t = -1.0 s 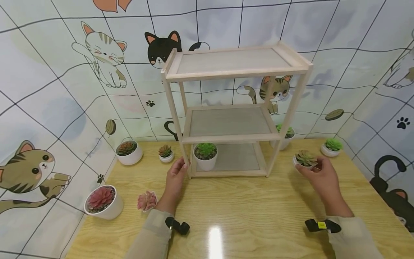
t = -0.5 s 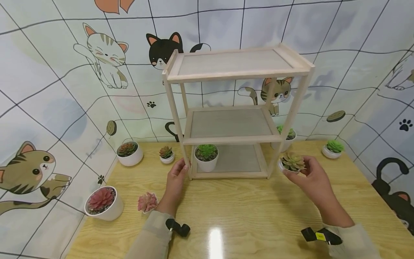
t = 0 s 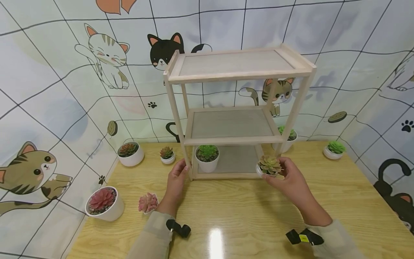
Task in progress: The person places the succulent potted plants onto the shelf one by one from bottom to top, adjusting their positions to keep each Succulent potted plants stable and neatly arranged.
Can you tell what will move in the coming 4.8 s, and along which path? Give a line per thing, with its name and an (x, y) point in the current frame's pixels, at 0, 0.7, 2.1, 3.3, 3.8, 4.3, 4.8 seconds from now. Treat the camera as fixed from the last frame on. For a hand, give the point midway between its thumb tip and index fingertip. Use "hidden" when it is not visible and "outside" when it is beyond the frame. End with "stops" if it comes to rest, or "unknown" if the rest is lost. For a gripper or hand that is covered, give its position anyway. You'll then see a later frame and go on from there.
olive-brown succulent in small white pot: (268, 167) (251, 165) (236, 165) (232, 163) (232, 163) (228, 163) (226, 163)
right hand: (270, 168) (253, 166) (238, 166) stops

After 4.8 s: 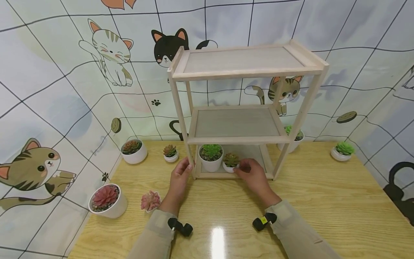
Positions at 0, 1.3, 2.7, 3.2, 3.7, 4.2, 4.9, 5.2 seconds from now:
right hand: (240, 167) (284, 150) (351, 146) (354, 149) (352, 151) (348, 151) stops

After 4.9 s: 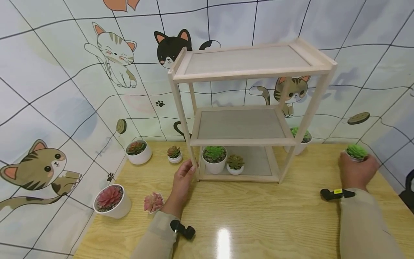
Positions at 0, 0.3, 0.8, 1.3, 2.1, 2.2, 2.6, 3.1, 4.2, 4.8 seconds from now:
bright green succulent in small white pot: (356, 153) (356, 154) (355, 155) (355, 158) (341, 161) (338, 161) (325, 165) (308, 171) (269, 178) (265, 177)
right hand: (357, 154) (357, 155) (357, 155) (356, 158) (338, 160) (337, 161) (328, 166) (309, 172) (272, 179) (268, 179)

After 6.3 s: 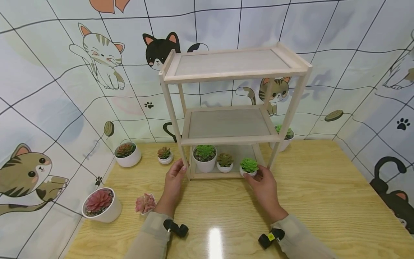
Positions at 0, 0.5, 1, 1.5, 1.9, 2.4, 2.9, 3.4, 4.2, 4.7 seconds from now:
right hand: (252, 170) (252, 168) (251, 169) (253, 171) (253, 172) (253, 171) (275, 156) (297, 140) (294, 136) (290, 137)

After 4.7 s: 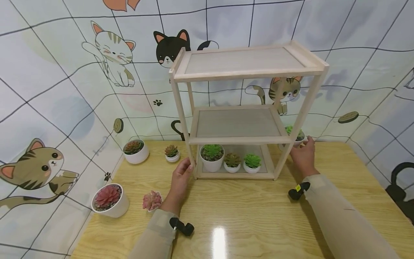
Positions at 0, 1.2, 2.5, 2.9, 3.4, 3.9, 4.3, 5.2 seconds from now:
light green succulent in large white pot: (294, 136) (294, 136) (297, 139) (301, 142) (303, 147) (303, 154) (304, 156) (305, 160)
right hand: (301, 138) (296, 139) (296, 142) (300, 143) (305, 148) (305, 154) (305, 156) (307, 160)

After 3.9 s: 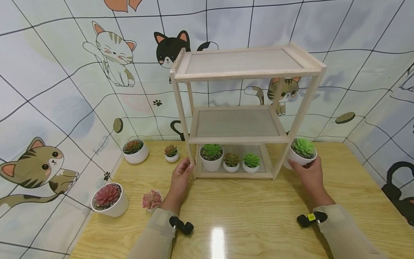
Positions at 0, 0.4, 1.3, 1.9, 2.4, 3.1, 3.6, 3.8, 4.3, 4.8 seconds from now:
light green succulent in large white pot: (301, 153) (301, 156) (303, 159) (305, 160) (304, 160) (290, 156) (274, 153) (270, 152) (257, 148) (244, 145)
right hand: (303, 154) (303, 156) (305, 160) (306, 161) (305, 162) (290, 157) (275, 155) (271, 153) (258, 149) (246, 147)

